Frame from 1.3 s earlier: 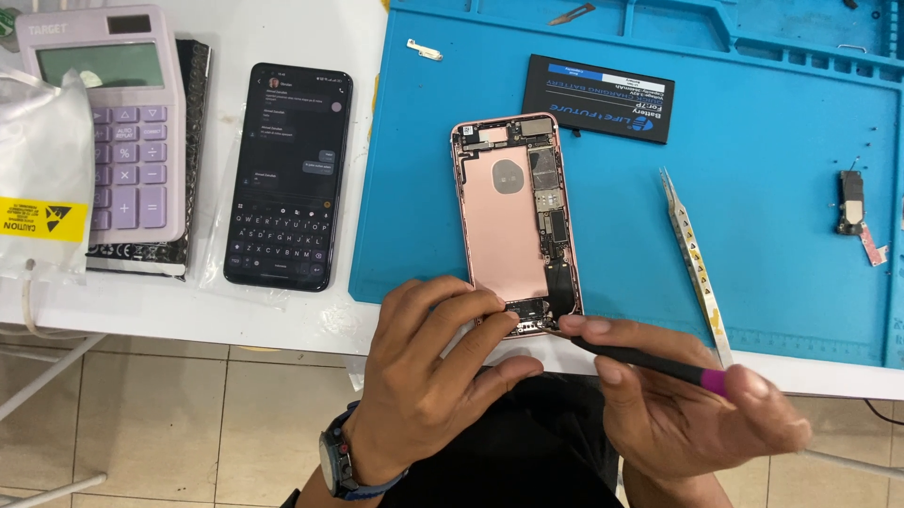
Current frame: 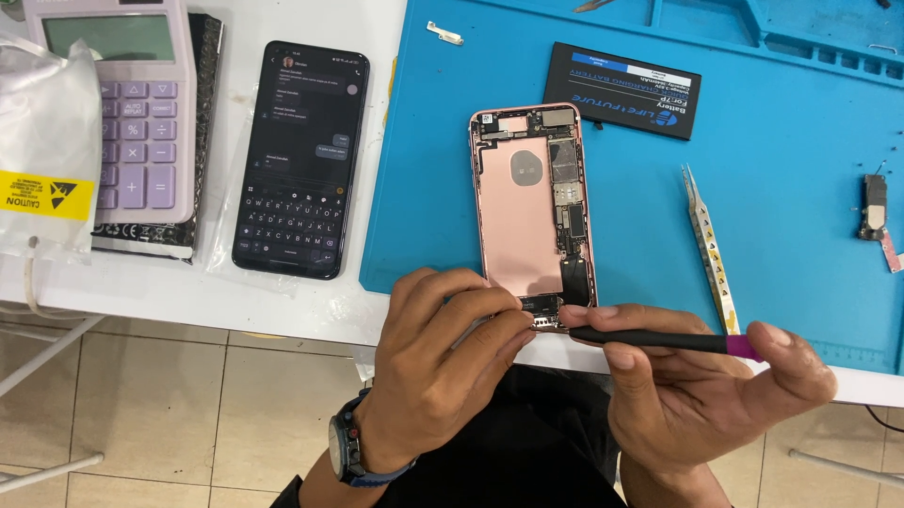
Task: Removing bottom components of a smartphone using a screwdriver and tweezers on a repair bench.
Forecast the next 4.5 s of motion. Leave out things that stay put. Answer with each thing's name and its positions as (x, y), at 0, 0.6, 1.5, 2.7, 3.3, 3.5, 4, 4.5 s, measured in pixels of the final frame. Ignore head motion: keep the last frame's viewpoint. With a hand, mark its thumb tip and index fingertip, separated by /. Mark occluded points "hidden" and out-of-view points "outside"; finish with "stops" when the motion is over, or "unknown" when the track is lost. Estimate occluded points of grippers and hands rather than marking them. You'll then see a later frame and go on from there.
black screwdriver with pink cap: (661, 340) (658, 345) (629, 364) (583, 366) (569, 357) (573, 348) stops
left hand: (534, 322)/(520, 317) (533, 321)/(517, 317) (548, 343)/(525, 314) (525, 323)/(525, 311) (523, 325)/(526, 313) (527, 326)/(527, 310) (531, 329)/(529, 311) (541, 333)/(532, 309)
right hand: (622, 338)/(735, 334) (622, 339)/(736, 343) (592, 368)/(699, 388) (550, 369)/(594, 364) (559, 372)/(582, 365) (533, 366)/(596, 344) (541, 352)/(586, 342) (534, 356)/(589, 358)

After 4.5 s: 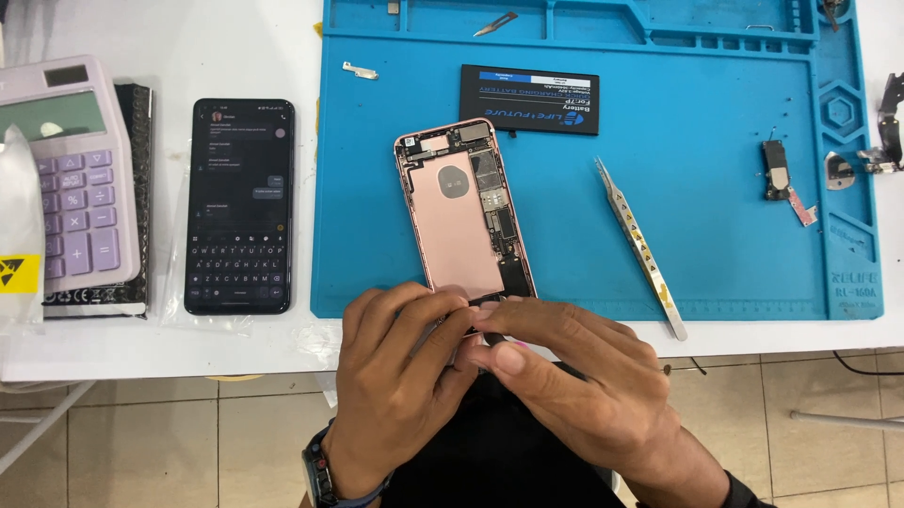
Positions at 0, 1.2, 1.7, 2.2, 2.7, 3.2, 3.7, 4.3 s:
black screwdriver with pink cap: (496, 340) (867, 157) outside (828, 350) (797, 370) (829, 321) (821, 319) (843, 199)
small black phone speaker module: (775, 169) (781, 169) (811, 163) (692, 259) (660, 296) (680, 297) (686, 315) (537, 266)
left hand: (479, 332)/(469, 311) (480, 328)/(479, 311) (479, 327)/(480, 311) (550, 336)/(526, 296) (616, 304)/(613, 293) (621, 313)/(631, 297) (641, 315)/(646, 316) (509, 281)/(510, 256)
right hand: (473, 354)/(496, 345) (778, 181)/(832, 211) (829, 154)/(895, 176) (687, 269)/(787, 339) (644, 325)/(758, 348) (674, 303)/(795, 336) (689, 319)/(787, 343) (785, 184)/(794, 212)

